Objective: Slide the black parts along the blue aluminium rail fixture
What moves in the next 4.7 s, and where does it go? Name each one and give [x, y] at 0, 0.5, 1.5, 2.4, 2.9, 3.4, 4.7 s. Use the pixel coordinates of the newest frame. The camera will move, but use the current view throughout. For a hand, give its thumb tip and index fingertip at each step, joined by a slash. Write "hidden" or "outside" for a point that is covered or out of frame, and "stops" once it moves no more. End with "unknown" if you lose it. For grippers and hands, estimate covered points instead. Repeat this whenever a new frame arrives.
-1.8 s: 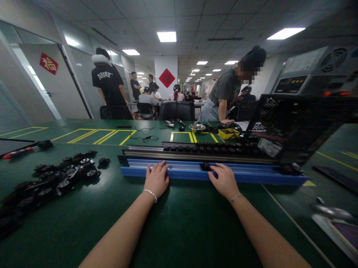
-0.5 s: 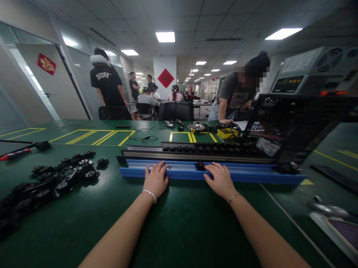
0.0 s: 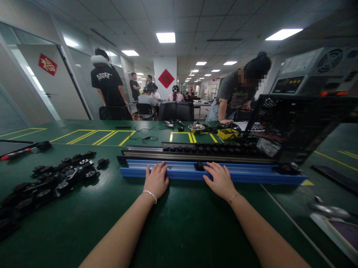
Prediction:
black plastic slider part: [199, 166] [197, 166] hidden [192, 166] [187, 166] [186, 166] [177, 164]

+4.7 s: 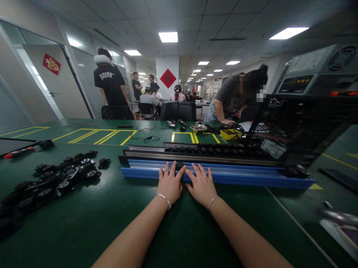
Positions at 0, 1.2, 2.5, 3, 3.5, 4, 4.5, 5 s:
black plastic slider part: [180, 165] [170, 164] [164, 164] [161, 163] [158, 163] [156, 163] [153, 163] [151, 163]
left hand: [180, 184]/[185, 166] [175, 179]/[176, 166] [168, 178]/[169, 166] [168, 178]/[167, 164] [164, 177]/[162, 163] [162, 177]/[161, 164] [160, 176]/[158, 163] [157, 175]/[156, 163]

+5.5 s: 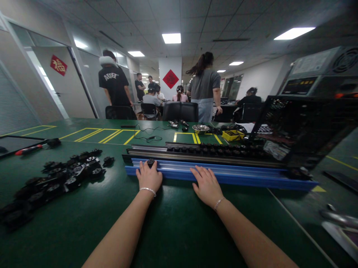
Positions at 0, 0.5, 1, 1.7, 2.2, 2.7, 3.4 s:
black plastic slider part: [150, 162] [148, 162] [147, 163] [142, 162] [140, 162] [137, 162] [133, 161]
left hand: [157, 172]/[155, 162] [155, 170]/[152, 162] [156, 166]/[152, 162] [150, 165]/[147, 161] [146, 165]/[145, 161] [143, 164]/[143, 160] [138, 164]/[139, 160]

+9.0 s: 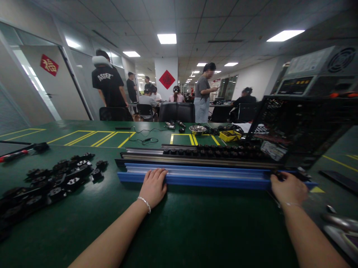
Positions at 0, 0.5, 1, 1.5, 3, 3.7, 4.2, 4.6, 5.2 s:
black plastic slider part: [280, 176] [277, 175] [273, 175] [269, 175] [264, 174] [261, 175] [260, 174] [255, 174] [250, 173]
right hand: [272, 173]/[279, 174] [270, 173]/[276, 174] [265, 174]/[269, 174] [260, 173]/[265, 173] [255, 173]/[260, 173] [253, 173]/[259, 175] [251, 173]/[257, 175] [247, 174]/[254, 174] [244, 174]/[249, 174]

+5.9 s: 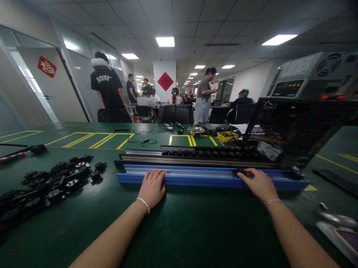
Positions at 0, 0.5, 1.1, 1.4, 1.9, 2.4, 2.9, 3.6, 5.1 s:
black plastic slider part: [243, 172] [241, 172] [238, 172] [236, 172] [233, 172] [232, 172] [231, 171] [227, 171] [225, 170]
right hand: [238, 173]/[243, 173] [237, 173]/[242, 173] [235, 174]/[240, 173] [233, 174]/[237, 173] [231, 174]/[235, 173] [230, 174]/[234, 174] [229, 174]/[232, 174] [225, 174]/[228, 173] [223, 173]/[226, 173]

